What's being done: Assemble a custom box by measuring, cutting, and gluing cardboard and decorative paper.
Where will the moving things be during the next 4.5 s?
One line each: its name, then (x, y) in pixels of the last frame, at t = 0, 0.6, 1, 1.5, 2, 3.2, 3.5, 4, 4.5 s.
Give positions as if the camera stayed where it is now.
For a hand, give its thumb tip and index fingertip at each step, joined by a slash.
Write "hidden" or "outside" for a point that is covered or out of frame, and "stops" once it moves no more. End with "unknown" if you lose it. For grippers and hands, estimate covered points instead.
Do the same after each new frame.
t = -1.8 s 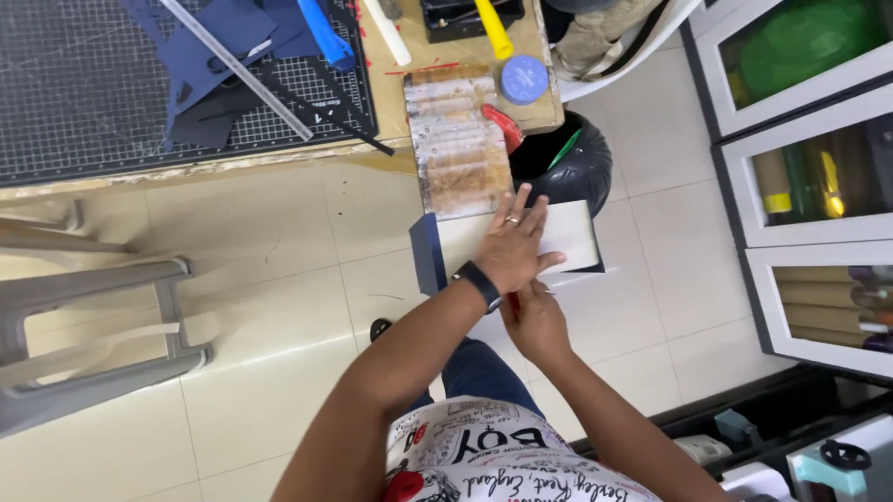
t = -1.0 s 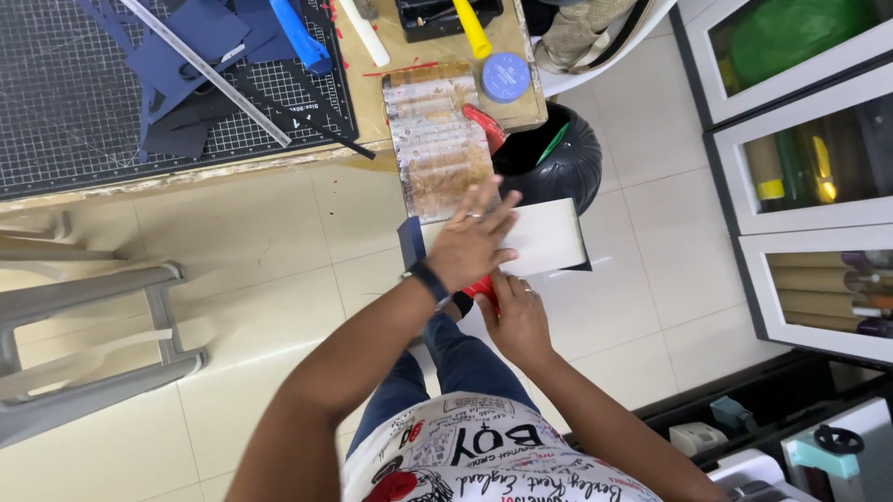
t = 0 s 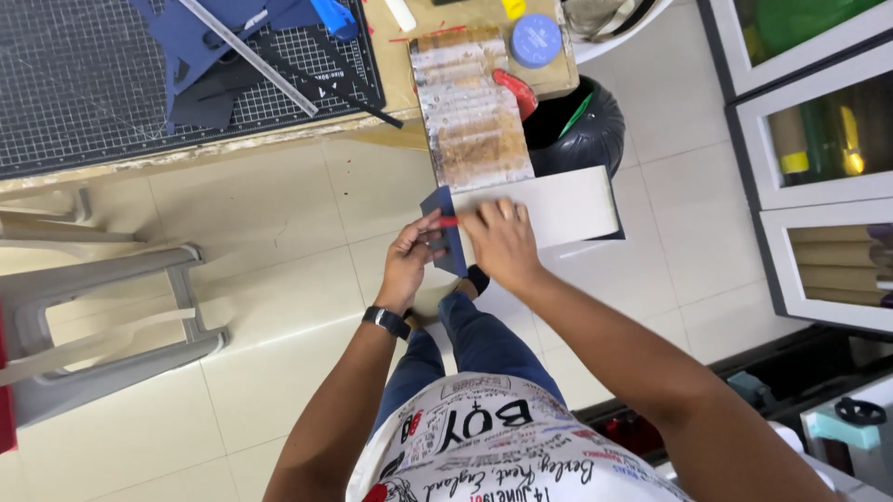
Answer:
cardboard box with navy paper edges: (530, 215) (529, 216) (531, 215) (531, 214) (528, 214) (455, 237) (452, 242) (456, 246) (464, 234)
red plastic squeegee: (449, 222) (446, 232) (446, 222) (451, 239) (451, 257) (557, 258) (548, 152) (489, 133) (489, 133)
left hand: (426, 247)/(437, 212) (431, 253)/(437, 211) (430, 253)/(436, 213) (430, 249)/(438, 211) (428, 248)/(438, 209) (491, 276)/(503, 242) (494, 270)/(513, 240) (514, 269)/(535, 226) (531, 260)/(556, 219)
right hand: (466, 226)/(464, 221) (458, 233)/(464, 231) (457, 223)/(458, 219) (464, 239)/(462, 233) (466, 249)/(462, 246) (549, 255)/(546, 234) (544, 168)/(552, 127) (549, 28)/(570, 8) outside

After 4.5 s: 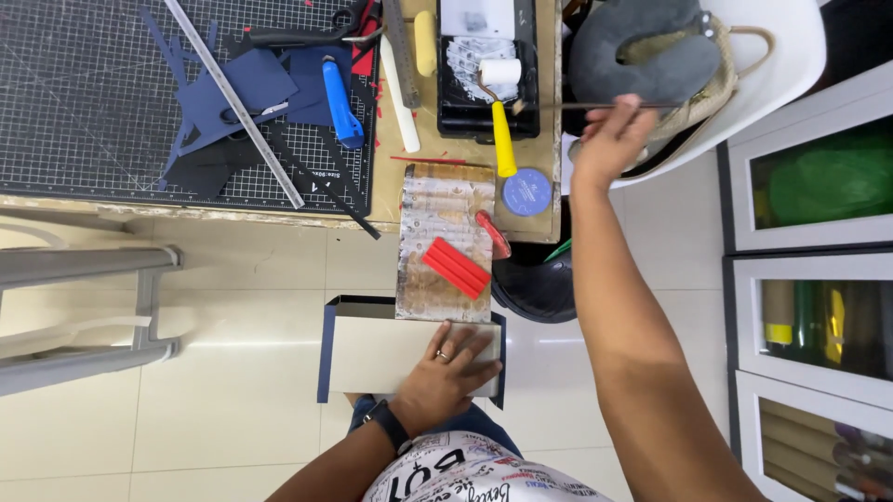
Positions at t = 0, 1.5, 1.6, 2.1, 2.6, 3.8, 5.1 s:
thin glue brush: (586, 106) (488, 18) (488, 20) (506, 40) (536, 178) (540, 387) (541, 407)
left hand: (468, 396)/(500, 366) (470, 393)/(498, 374) (467, 394)/(498, 375) (466, 396)/(498, 372) (468, 403)/(500, 371) (468, 386)/(501, 365) (468, 384)/(477, 356)
right hand: (635, 101)/(619, 105) (488, 12)/(488, 19) (489, 14)/(485, 20) (502, 35)/(499, 44) (559, 176)/(548, 182) (521, 349)/(513, 351) (522, 384)/(517, 391)

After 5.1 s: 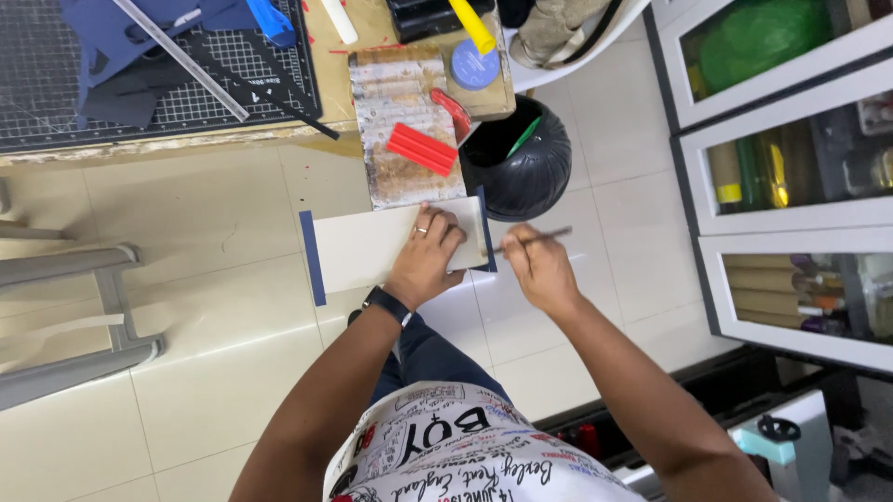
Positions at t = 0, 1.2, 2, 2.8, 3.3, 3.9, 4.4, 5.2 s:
thin glue brush: (532, 238) (530, 234) (527, 267) (531, 254) (528, 230) (534, 285) (539, 270) (534, 175)
right hand: (510, 236)/(507, 250) (507, 233)/(506, 240) (504, 261)/(506, 271) (503, 241)/(502, 246) (503, 228)/(503, 239) (508, 272)/(506, 277) (512, 263)/(511, 273) (514, 168)/(509, 176)

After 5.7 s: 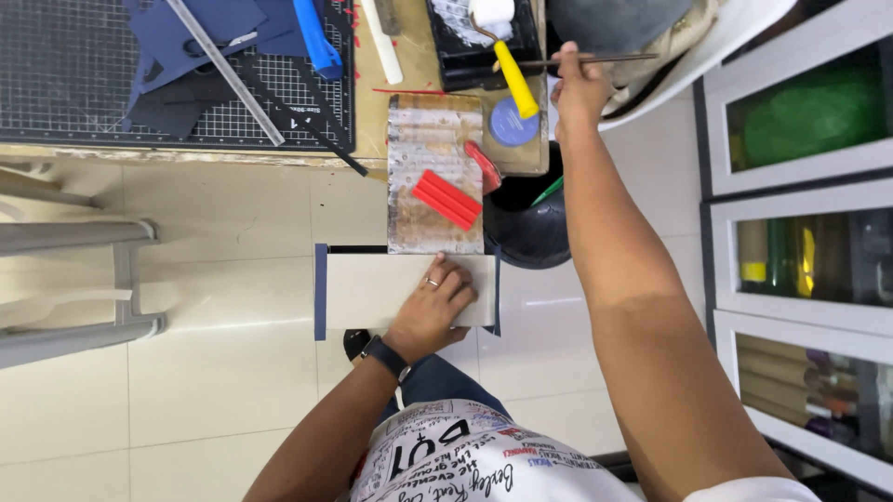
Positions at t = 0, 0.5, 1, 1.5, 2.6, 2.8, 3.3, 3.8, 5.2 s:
red plastic squeegee: (446, 199) (446, 199) (442, 189) (516, 268) (521, 297) (501, 284) (496, 271) (517, 287) (498, 326)
thin glue brush: (575, 60) (546, 53) (521, 58) hidden hidden hidden hidden hidden hidden
left hand: (464, 330)/(473, 294) (467, 327)/(476, 292) (466, 327)/(472, 295) (465, 325)/(480, 285) (463, 324)/(494, 298) (465, 324)/(491, 299) (463, 322)/(490, 298) (463, 324)/(486, 301) (460, 323)/(463, 297)
right hand: (571, 43)/(555, 57) (536, 52)/(584, 43) (439, 206)/(444, 171) (512, 272)/(523, 261) (523, 307)/(530, 279) (510, 290)/(500, 272) (505, 281)/(496, 262) (527, 298)/(519, 274) (508, 336)/(498, 316)

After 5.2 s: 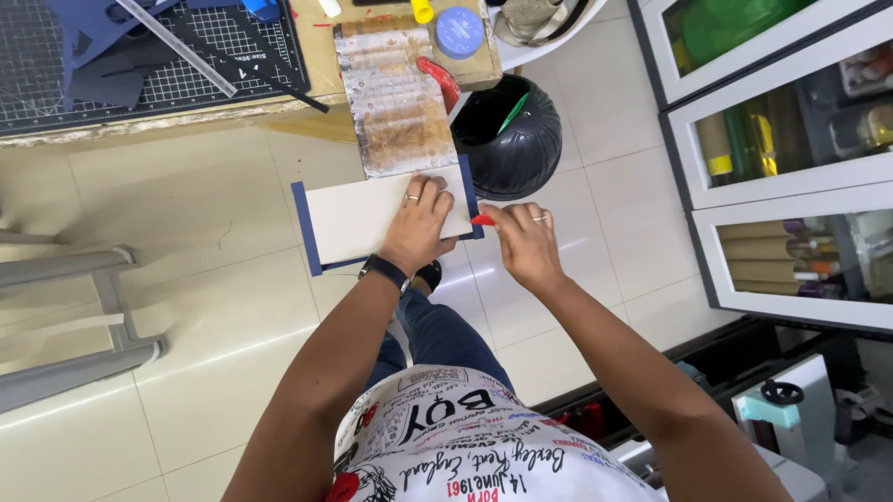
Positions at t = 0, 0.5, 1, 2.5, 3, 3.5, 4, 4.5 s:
red plastic squeegee: (484, 220) (473, 220) (471, 209) (480, 218) (491, 241) (487, 223) (483, 224) (488, 216)
left hand: (450, 239)/(446, 208) (451, 238)/(448, 203) (451, 240)/(448, 204) (451, 241)/(446, 209) (452, 241)/(446, 209) (471, 239)/(452, 209) stops
right hand: (496, 227)/(482, 209) (494, 226)/(471, 210) (490, 215)/(471, 204) (497, 221)/(483, 214) (504, 245)/(492, 236) (496, 235)/(495, 203) (490, 239)/(494, 206) (494, 230)/(502, 197)

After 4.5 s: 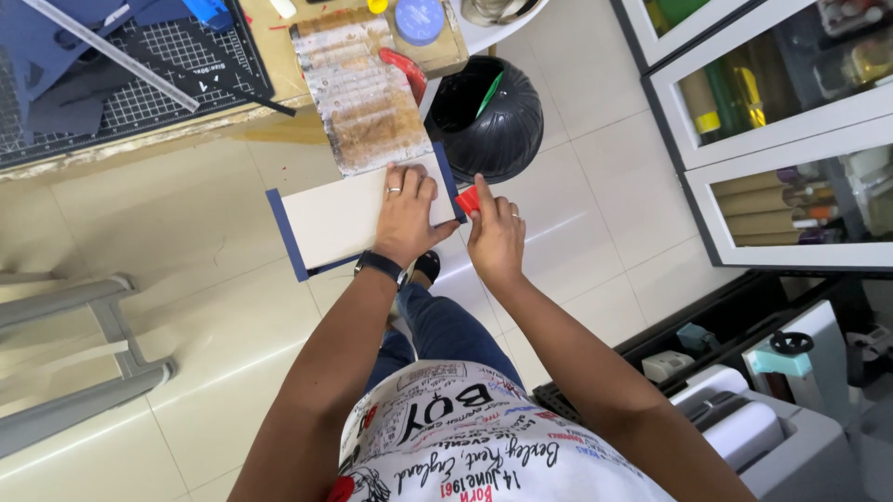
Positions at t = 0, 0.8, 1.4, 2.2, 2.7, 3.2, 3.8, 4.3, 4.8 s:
red plastic squeegee: (469, 199) (453, 180) (453, 162) (464, 201) (471, 188) (450, 169) (457, 165) (437, 159) (426, 135)
left hand: (454, 227)/(431, 197) (453, 229)/(430, 195) (455, 231)/(429, 193) (455, 230)/(429, 189) (454, 229)/(429, 189) (451, 230)/(428, 191) (444, 229)/(420, 186) (438, 231)/(412, 181) (434, 229)/(411, 180)
right hand: (477, 213)/(480, 178) (469, 185)/(446, 165) (471, 165)/(445, 147) (485, 200)/(458, 190) (487, 188)/(462, 175) (470, 175)/(445, 157) (455, 156)/(451, 128) (459, 166)/(432, 147) (442, 134)/(417, 124)

